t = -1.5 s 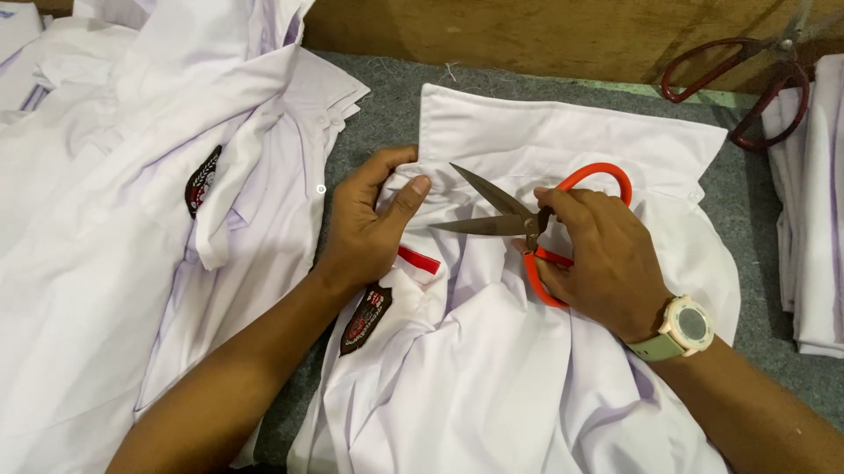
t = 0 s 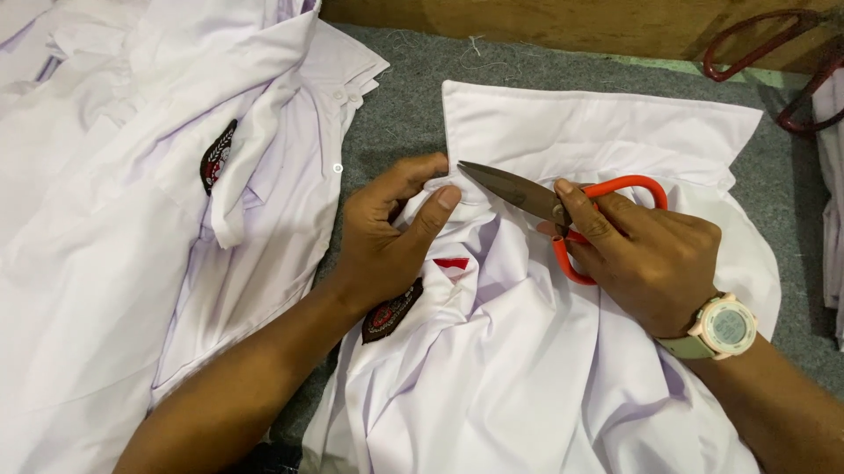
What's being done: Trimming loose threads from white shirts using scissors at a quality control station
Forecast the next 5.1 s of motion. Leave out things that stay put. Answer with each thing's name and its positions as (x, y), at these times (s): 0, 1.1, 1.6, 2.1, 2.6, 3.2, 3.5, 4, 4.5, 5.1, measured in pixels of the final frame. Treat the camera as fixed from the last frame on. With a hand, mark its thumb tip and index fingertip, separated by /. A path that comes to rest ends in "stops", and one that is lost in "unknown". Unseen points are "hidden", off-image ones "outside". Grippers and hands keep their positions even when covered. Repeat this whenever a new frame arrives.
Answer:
orange-handled scissors: (559, 213) (557, 217) (554, 217) (554, 217) (572, 209) (558, 219) (557, 220) (555, 222) (557, 220) (704, 143)
left hand: (449, 196)/(451, 167) (460, 207)/(454, 173) (467, 208)/(469, 185) (466, 208)/(466, 179) (462, 203)/(468, 170) (471, 214)/(472, 186) (480, 218)/(483, 213) (480, 218)/(485, 208) (478, 214)/(483, 194) (392, 122)/(391, 107)
right hand: (556, 216)/(564, 182) (554, 221)/(563, 185) (558, 221)/(560, 187) (553, 220)/(558, 187) (556, 216)/(576, 184) (541, 228)/(568, 182) (555, 225)/(568, 183) (535, 230)/(563, 186) (542, 230)/(570, 182) (675, 148)/(701, 100)

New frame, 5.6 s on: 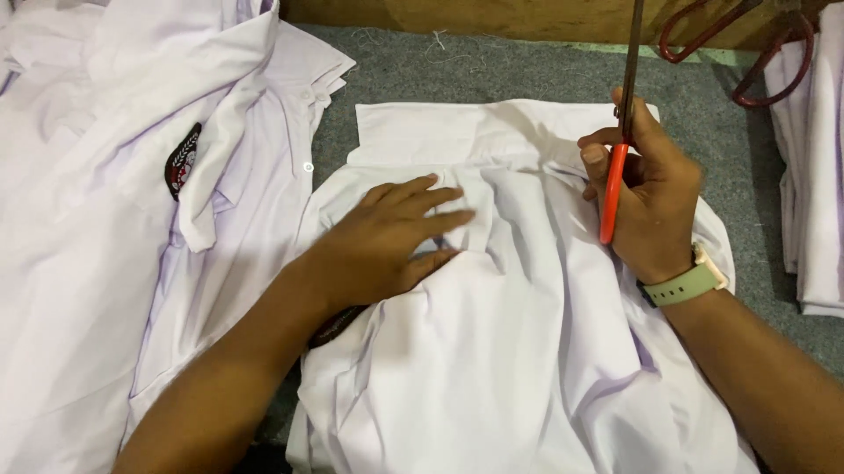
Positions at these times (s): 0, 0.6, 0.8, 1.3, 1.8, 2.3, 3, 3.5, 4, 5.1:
orange-handled scissors: (622, 132) (685, 95) (684, 91) (716, 139) (668, 161) (716, 165) (671, 251) (672, 256) (670, 257) (681, 241)
left hand: (447, 250)/(463, 206) (394, 235)/(394, 241) (394, 232)/(415, 220) (546, 218)/(563, 214) (509, 251)/(513, 257) (555, 232)/(570, 187) (557, 212)/(568, 193) (557, 206)/(561, 200) (562, 196)/(567, 198) (461, 110)/(485, 34)
right hand: (591, 144)/(613, 93) (666, 106)/(654, 79) (674, 104)/(650, 87) (666, 163)/(702, 137) (652, 215)/(660, 157) (693, 215)/(723, 162) (696, 286)/(683, 242) (697, 295)/(681, 247) (699, 295)/(679, 247) (718, 284)/(691, 234)

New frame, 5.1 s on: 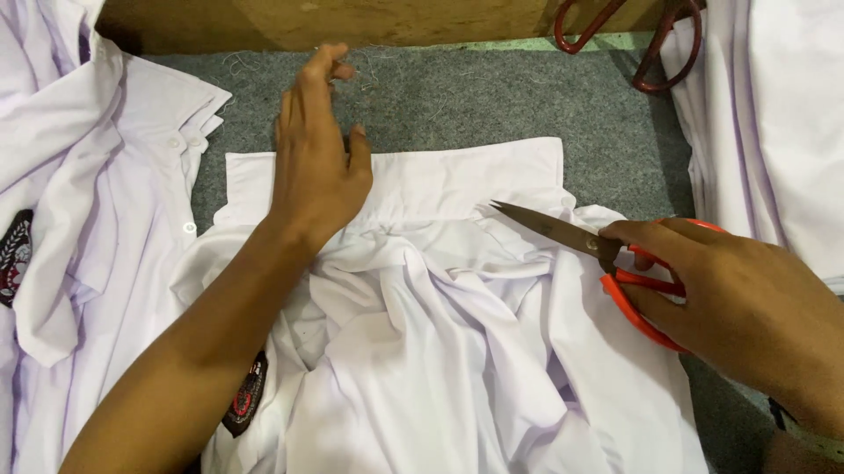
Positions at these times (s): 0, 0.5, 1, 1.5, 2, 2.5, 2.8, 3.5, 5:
orange-handled scissors: (600, 246) (630, 205) (624, 201) (631, 194) (621, 183) (590, 185) (584, 196) (573, 188) (545, 203)
left hand: (347, 140)/(349, 57) (422, 176)/(422, 116) (422, 176)/(416, 116) (422, 176)/(412, 114) (297, 102)/(283, 40) (417, 178)/(405, 113) (446, 218)/(446, 148) (407, 179)/(394, 155) (424, 164)/(431, 154)
right hand: (640, 288)/(609, 237) (647, 239)/(643, 214) (629, 226)/(631, 204) (635, 226)/(642, 204) (617, 219)/(629, 183) (602, 230)/(605, 176) (594, 232)/(591, 186) (583, 231)/(583, 179) (561, 243)/(559, 185)

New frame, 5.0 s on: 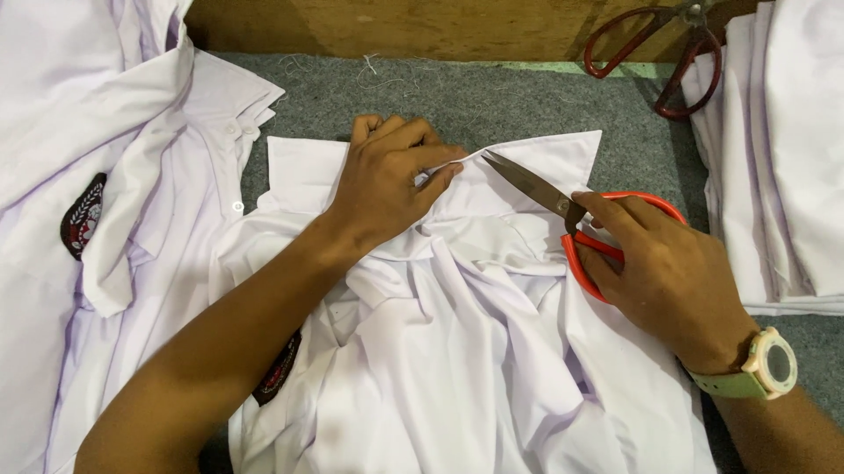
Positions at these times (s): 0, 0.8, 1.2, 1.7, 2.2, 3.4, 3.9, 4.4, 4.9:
orange-handled scissors: (570, 209) (594, 191) (639, 167) (629, 167) (632, 181) (590, 222) (618, 184) (617, 170) (611, 175)
left hand: (461, 165)/(467, 156) (460, 166)/(465, 158) (452, 169)/(477, 151) (485, 172)/(490, 163) (480, 157)/(485, 148) (524, 177)/(533, 170) (300, 92)/(307, 84) (414, 164)/(396, 151) (429, 176)/(458, 164)
right hand: (582, 247)/(584, 194) (604, 229)/(609, 180) (630, 197)/(649, 149) (615, 198)/(635, 151) (597, 211)/(642, 157) (563, 247)/(608, 192) (588, 212)/(648, 166) (590, 204)/(647, 162) (589, 204)/(639, 163)

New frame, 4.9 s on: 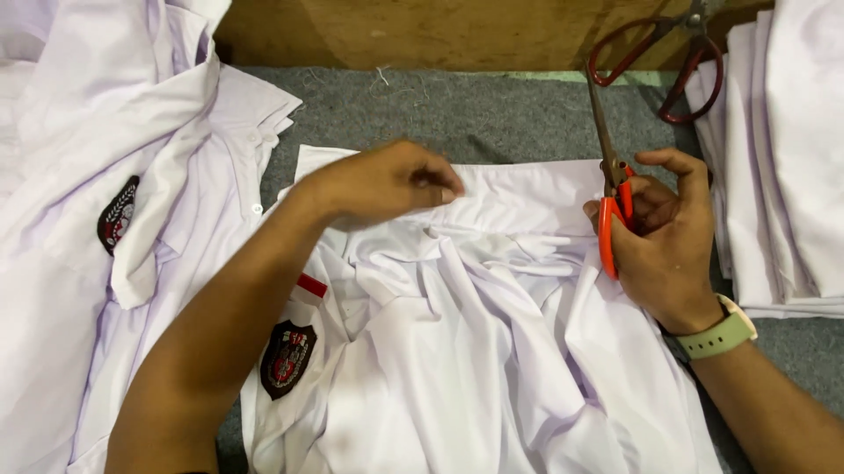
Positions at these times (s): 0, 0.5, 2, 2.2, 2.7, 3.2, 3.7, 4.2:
orange-handled scissors: (612, 174) (611, 174) (649, 178) (672, 163) (641, 175) (578, 195) (573, 186) (583, 192)
white shirt with badge and red patch: (472, 329) (469, 328) (469, 329) (466, 308) (418, 301) (430, 307) stops
left hand: (435, 176)/(464, 164) (426, 105)/(433, 94) (471, 174)/(473, 172) (426, 132)/(428, 139) (320, 102)/(312, 94) (499, 283)/(555, 272) (429, 279)/(452, 288) (533, 265)/(541, 232)
right hand: (591, 202)/(640, 162) (588, 204)/(638, 162) (619, 211)/(667, 156) (634, 196)/(682, 149) (610, 211)/(653, 156) (560, 263)/(603, 190) (572, 258)/(600, 186) (558, 276)/(615, 188)

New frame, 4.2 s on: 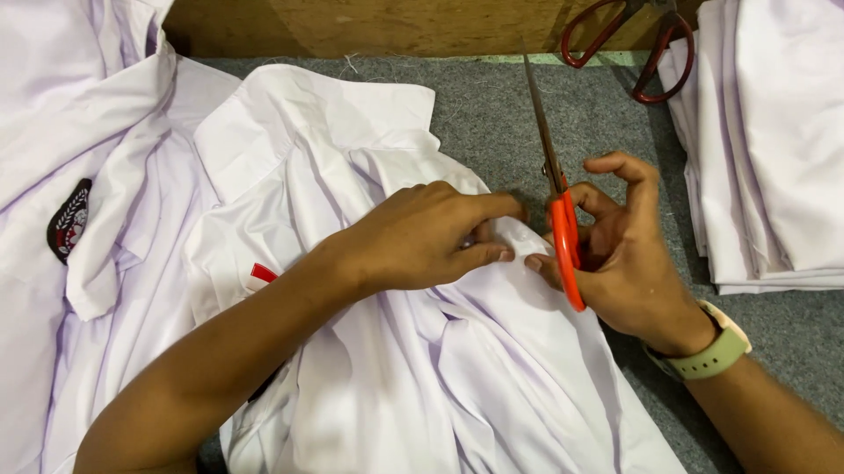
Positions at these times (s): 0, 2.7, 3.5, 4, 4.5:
orange-handled scissors: (555, 182) outside (713, 369) (765, 410) outside
white shirt with badge and red patch: (409, 305) (466, 153) (497, 243) (484, 270) (490, 262)
left hand: (508, 258)/(515, 224) (153, 219)/(160, 189) (235, 402)/(300, 369) (461, 415)/(490, 409) (483, 412)/(482, 399)
right hand: (534, 268)/(586, 177) (787, 334)/(763, 358) (741, 410)/(728, 357) (739, 466)/(792, 391) outside/(631, 471)

